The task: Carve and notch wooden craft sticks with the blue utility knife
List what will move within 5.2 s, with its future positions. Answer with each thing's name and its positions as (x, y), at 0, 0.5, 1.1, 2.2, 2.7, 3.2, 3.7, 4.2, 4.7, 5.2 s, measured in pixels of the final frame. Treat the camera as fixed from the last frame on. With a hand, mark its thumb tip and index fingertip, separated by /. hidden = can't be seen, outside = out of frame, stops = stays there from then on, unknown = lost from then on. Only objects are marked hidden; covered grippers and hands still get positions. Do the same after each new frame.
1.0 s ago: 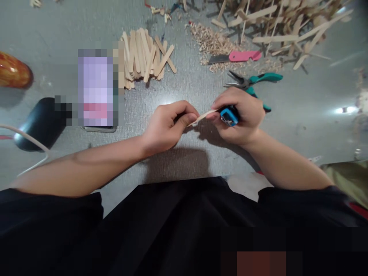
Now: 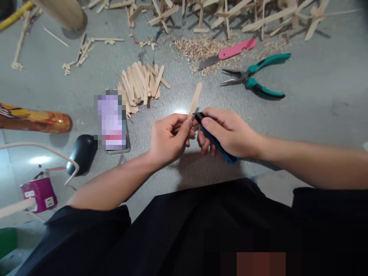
blue utility knife: (215, 138) (219, 146) (222, 135) (218, 135) (224, 135) (218, 134) (218, 136) (215, 140) (216, 137) (211, 118)
notched wooden craft stick: (194, 103) (194, 111) (196, 106) (196, 104) (201, 109) (197, 105) (198, 107) (196, 107) (196, 103) (175, 91)
left hand: (197, 118)/(195, 124) (195, 125)/(194, 132) (203, 121)/(193, 132) (203, 119)/(193, 129) (209, 124)/(195, 137) (200, 118)/(194, 130) (194, 122)/(194, 132) (203, 121)/(195, 136) (204, 119)/(194, 132) (186, 104)/(182, 114)
right hand: (192, 121)/(197, 129) (191, 124)/(200, 134) (194, 122)/(205, 133) (194, 118)/(203, 129) (199, 122)/(202, 133) (197, 118)/(202, 130) (194, 123)/(202, 134) (191, 124)/(200, 135) (193, 121)/(200, 131) (207, 130)/(194, 90)

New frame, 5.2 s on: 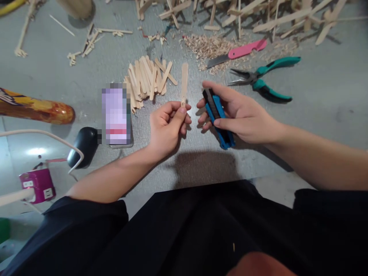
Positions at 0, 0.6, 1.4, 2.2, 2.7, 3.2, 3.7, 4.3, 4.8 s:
blue utility knife: (218, 117) (215, 118) (208, 107) (206, 113) (205, 114) (204, 116) (218, 103) (210, 106) (231, 77)
notched wooden craft stick: (184, 87) (180, 86) (183, 83) (189, 87) (189, 88) (191, 89) (186, 86) (192, 91) (192, 95)
left hand: (195, 101)/(189, 111) (191, 100)/(187, 107) (191, 100)/(187, 109) (178, 105)/(180, 112) (176, 104)/(178, 113) (183, 110)/(182, 119) (181, 104)/(182, 115) (186, 108)/(185, 119) (184, 109)/(184, 120)
right hand: (212, 129)/(202, 88) (208, 136)/(205, 77) (212, 119)/(203, 87) (208, 123)/(196, 95) (206, 125)/(196, 97) (206, 125)/(195, 99) (217, 110)/(206, 97) (213, 114)/(201, 97) (231, 86)/(224, 64)

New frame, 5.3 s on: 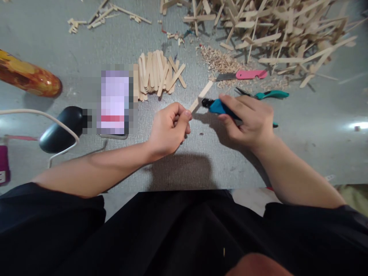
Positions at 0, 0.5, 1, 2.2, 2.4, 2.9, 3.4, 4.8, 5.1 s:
blue utility knife: (221, 108) (248, 99) (252, 96) (219, 138) (219, 139) (221, 139) (226, 147) stops
notched wooden craft stick: (199, 99) (213, 125) (217, 122) (207, 112) (207, 112) (207, 113) (206, 114) (208, 113) (209, 113)
left hand: (191, 112)/(187, 122) (201, 131)/(203, 133) (208, 131)/(203, 136) (206, 120)/(192, 129) (206, 121)/(191, 130) (207, 121)/(192, 129) (202, 125)/(191, 133) (205, 121)/(195, 131) (208, 123)/(195, 132)
right hand: (220, 116)/(216, 95) (221, 115)/(225, 114) (218, 116)/(225, 114) (201, 129)/(207, 133) (202, 130)/(207, 133) (201, 131)/(202, 131) (202, 129)/(198, 129) (203, 126)/(205, 135) (201, 126)/(204, 136)

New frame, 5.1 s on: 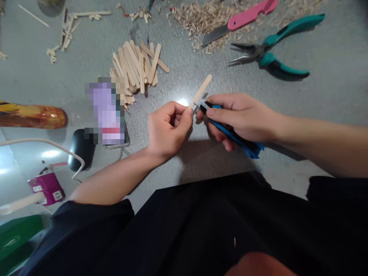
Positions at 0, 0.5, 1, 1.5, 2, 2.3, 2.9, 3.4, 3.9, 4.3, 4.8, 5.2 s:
blue utility knife: (229, 130) (233, 131) (222, 123) (226, 126) (226, 116) (226, 111) (225, 115) (226, 120) (231, 131) (236, 131) (232, 131) (236, 131)
notched wooden craft stick: (199, 94) (199, 97) (201, 89) (200, 90) (203, 95) (201, 92) (204, 91) (203, 87) (204, 91) (205, 91) (203, 90) (207, 90)
left hand: (200, 106)/(191, 120) (200, 111)/(192, 123) (200, 104)/(190, 121) (199, 103)/(187, 119) (203, 108)/(189, 122) (198, 105)/(188, 120) (206, 105)/(193, 120) (207, 104)/(195, 117) (204, 112)/(196, 121) (207, 107)/(194, 121) (205, 111)/(195, 119) (205, 106)/(194, 117)
right hand: (194, 112)/(201, 121) (193, 116)/(202, 122) (197, 107)/(204, 117) (194, 111)/(202, 120) (201, 94)/(209, 106) (200, 91)/(212, 101) (201, 99)/(207, 108) (200, 108)/(206, 116) (196, 116)/(206, 123) stops

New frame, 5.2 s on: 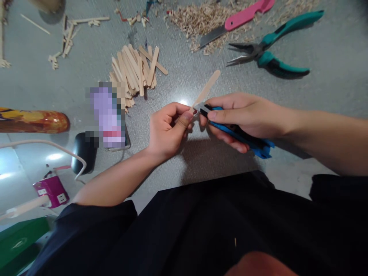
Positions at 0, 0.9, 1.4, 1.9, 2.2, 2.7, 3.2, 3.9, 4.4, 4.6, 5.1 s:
blue utility knife: (236, 131) (238, 132) (243, 132) (249, 130) (240, 133) (234, 130) (239, 131) (223, 94) (211, 94) (235, 97) (235, 97)
notched wooden craft stick: (205, 91) (203, 100) (202, 102) (202, 102) (203, 98) (205, 100) (206, 101) (188, 86) (218, 114) (209, 103) (166, 76)
left hand: (204, 108)/(193, 119) (201, 114)/(193, 121) (200, 110)/(193, 121) (197, 113)/(194, 121) (197, 112)/(194, 118) (195, 112)/(193, 120) (195, 113)/(193, 122) (184, 98)/(179, 109) (198, 126)/(201, 124) (196, 116)/(202, 115) (169, 91)/(175, 99)
right hand: (196, 117)/(206, 123) (194, 119)/(206, 125) (202, 117)/(205, 124) (204, 115)/(207, 123) (199, 116)/(204, 124) (200, 120)/(206, 126) (200, 124)/(208, 126) (210, 101)/(211, 93) (193, 89)/(193, 85) (165, 75)/(159, 76) (164, 27)/(183, 43)

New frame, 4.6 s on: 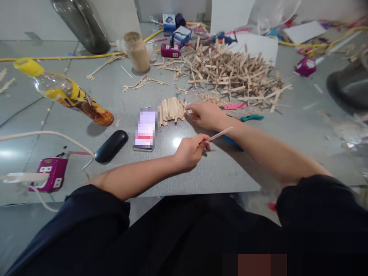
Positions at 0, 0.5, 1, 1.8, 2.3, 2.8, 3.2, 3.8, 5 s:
notched wooden craft stick: (217, 136) (196, 117) (202, 120) (201, 129) (213, 126) (217, 136) (215, 132) (213, 130) (201, 115)
wooden craft stick: hidden (207, 97) (204, 127) (204, 134) (205, 131) (208, 136) (206, 137) (198, 134) (194, 148)
left hand: (210, 140)/(211, 142) (196, 124)/(196, 129) (201, 125)/(199, 134) (193, 138)/(194, 142) (204, 130)/(203, 134) (207, 131)/(203, 140) (212, 129)/(204, 144) (212, 128)/(203, 141) (198, 119)/(196, 130)
right hand: (192, 116)/(186, 115) (204, 99)/(209, 107) (201, 125)/(205, 131) (201, 134)/(204, 140) (206, 131)/(202, 136) (210, 133)/(203, 133) (210, 136)/(204, 143) (207, 135)/(207, 145) (196, 167)/(195, 156)

